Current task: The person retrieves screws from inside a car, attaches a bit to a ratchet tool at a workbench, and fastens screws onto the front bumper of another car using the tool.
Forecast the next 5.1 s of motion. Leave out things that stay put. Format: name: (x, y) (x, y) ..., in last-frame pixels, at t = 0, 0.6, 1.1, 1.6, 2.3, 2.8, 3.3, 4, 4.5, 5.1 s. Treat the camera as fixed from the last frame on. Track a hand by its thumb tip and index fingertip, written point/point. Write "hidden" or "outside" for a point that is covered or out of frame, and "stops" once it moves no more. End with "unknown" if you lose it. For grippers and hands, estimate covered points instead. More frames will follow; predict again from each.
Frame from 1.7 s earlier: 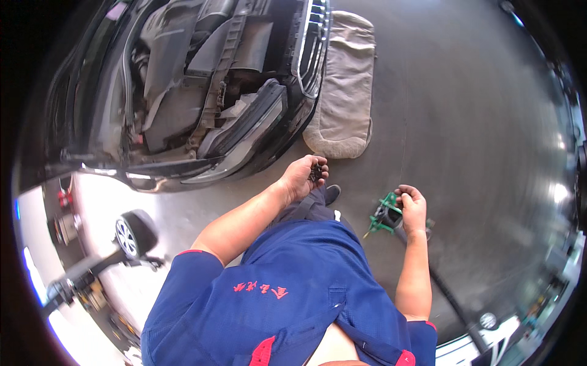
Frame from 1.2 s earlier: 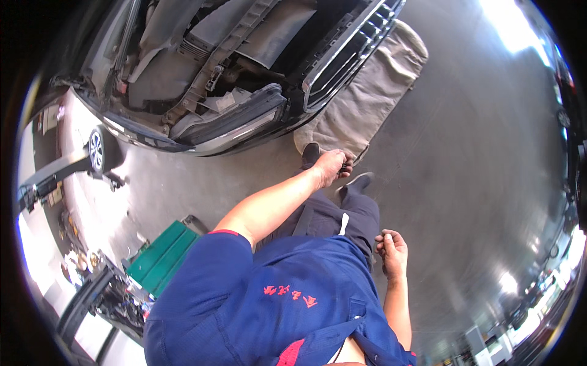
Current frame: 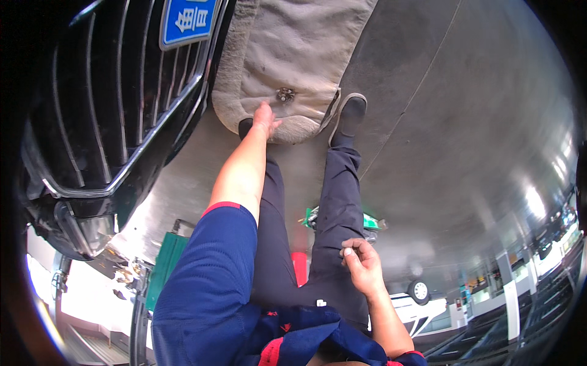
left hand: (266, 101)/(270, 103) (480, 273)/(474, 262) unknown
right hand: (348, 250)/(345, 245) (494, 304)/(500, 288) unknown

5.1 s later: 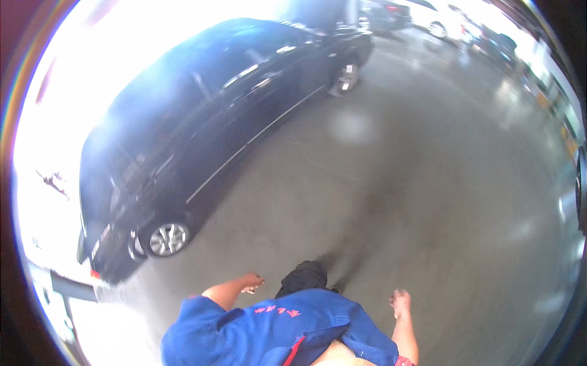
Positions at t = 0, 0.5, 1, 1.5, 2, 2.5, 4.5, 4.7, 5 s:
left hand: (265, 278)/(265, 281) (338, 145)/(333, 151) (361, 120)/(359, 127) (379, 65)/(377, 68) (389, 50)/(387, 52) (381, 35)/(380, 37) (301, 16)/(301, 17) (291, 12)/(291, 13) (286, 13)/(284, 15)
right hand: (393, 295)/(393, 295) (428, 194)/(426, 196) (431, 115)/(431, 116) (435, 89)/(435, 89) (431, 69)/(430, 69) (415, 44)/(415, 44) (319, 12)/(319, 12) (318, 12)/(318, 12) (308, 13)/(309, 13)

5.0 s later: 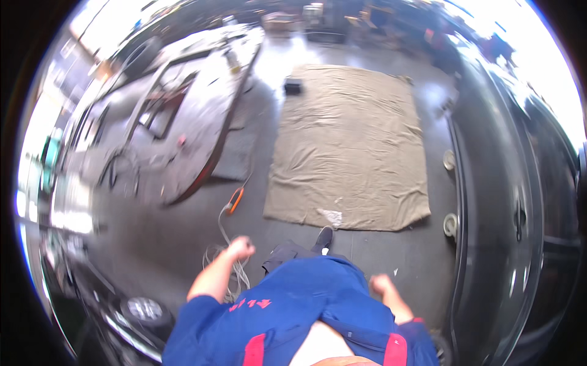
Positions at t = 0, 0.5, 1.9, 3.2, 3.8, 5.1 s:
black-handled ratchet wrench: hidden hidden hidden (462, 22) (462, 22) (462, 4)
chrome extension bar with bit: hidden hidden hidden (459, 27) (459, 27) (457, 15)
left hand: (253, 249)/(249, 246) (297, 145)/(292, 150) (392, 12)/(391, 13) (441, 12)/(441, 13) (445, 9)/(446, 10) (453, 4)/(453, 5)
right hand: (372, 284)/(373, 284) (406, 150)/(406, 155) (434, 59)/(432, 61) (462, 26)/(461, 25) (462, 24)/(461, 23) (460, 6)/(461, 8)

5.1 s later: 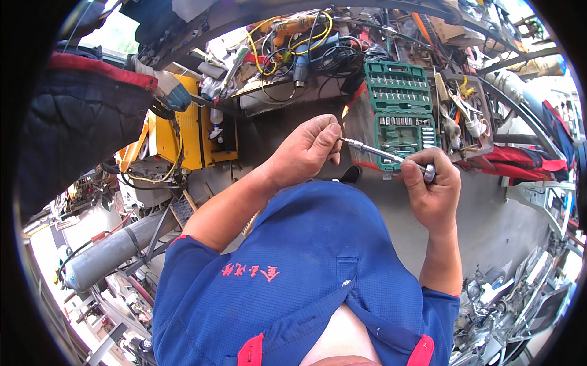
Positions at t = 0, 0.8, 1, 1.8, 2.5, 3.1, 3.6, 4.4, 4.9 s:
single small screw: (342, 139) (310, 141) hidden hidden hidden hidden hidden hidden hidden
black-handled ratchet wrench: (428, 173) (375, 165) (379, 160) (452, 161) (402, 141) hidden hidden hidden hidden
chrome extension bar with bit: (381, 153) (335, 158) (334, 158) (363, 146) (327, 197) (255, 288) (229, 325) (225, 365) outside
left hand: (340, 126)/(336, 145) (313, 125)/(311, 142) (326, 135)/(318, 149) (359, 136)/(357, 150) (299, 228)/(309, 236) (244, 317)/(251, 313) (224, 342)/(226, 336) outside outside
right hand: (404, 163)/(412, 166) (351, 159)/(361, 163) (356, 157)/(364, 160) (448, 147)/(438, 138) (405, 138)/(397, 129) (247, 318)/(243, 315) (218, 346)/(220, 348) outside outside

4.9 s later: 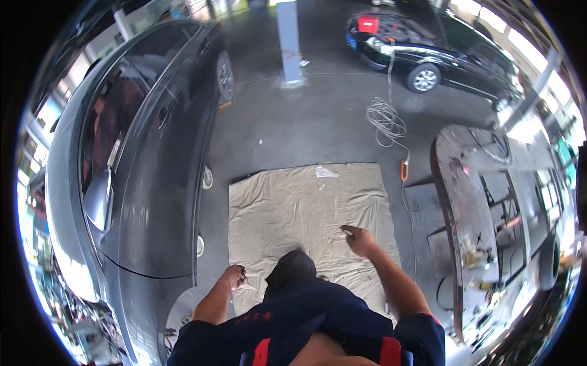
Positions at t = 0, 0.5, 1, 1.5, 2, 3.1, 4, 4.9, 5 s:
chrome extension bar with bit: (347, 232) (372, 152) (381, 114) (368, 85) (363, 57) (347, 36) hidden hidden hidden
left hand: (246, 270)/(245, 270) (280, 141)/(280, 144) (288, 127)/(286, 131) (291, 73)/(291, 75) (304, 50)/(303, 52) (306, 27)/(305, 29) (318, 9)/(318, 10) (355, 6)/(355, 6) (359, 5)/(359, 5)
right hand: (351, 239)/(346, 229) (392, 226)/(392, 225) (381, 115)/(379, 115) (368, 86)/(366, 84) (360, 57)/(359, 58) (346, 36)/(346, 36) (348, 25)/(348, 26) (368, 20)/(369, 21) (370, 23)/(371, 24)

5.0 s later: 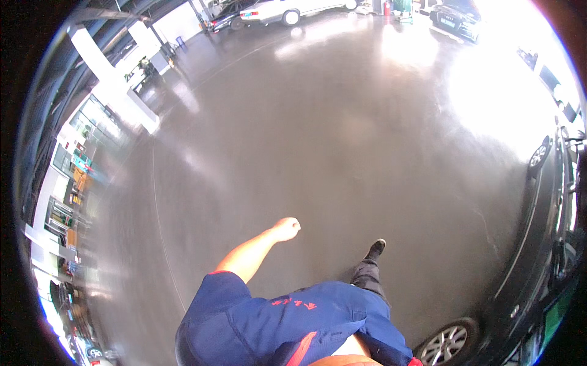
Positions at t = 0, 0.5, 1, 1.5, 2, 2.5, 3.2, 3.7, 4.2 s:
chrome extension bar with bit: hidden hidden hidden hidden (435, 68) (438, 53) (441, 38) (443, 30) hidden
left hand: (297, 228)/(296, 229) (324, 205)/(321, 208) (359, 75)/(360, 79) (374, 83)/(373, 87) (380, 42)/(379, 44) (392, 40)/(391, 42) (404, 16)/(404, 17) (411, 27)/(410, 28) (415, 13)/(414, 14)
right hand: (385, 336)/(387, 331) (442, 177)/(440, 172) (436, 148)/(435, 147) (440, 88)/(439, 89) (434, 67)/(434, 69) (438, 53)/(437, 54) (439, 44)/(439, 45) (443, 30)/(443, 31) (443, 27)/(443, 28)

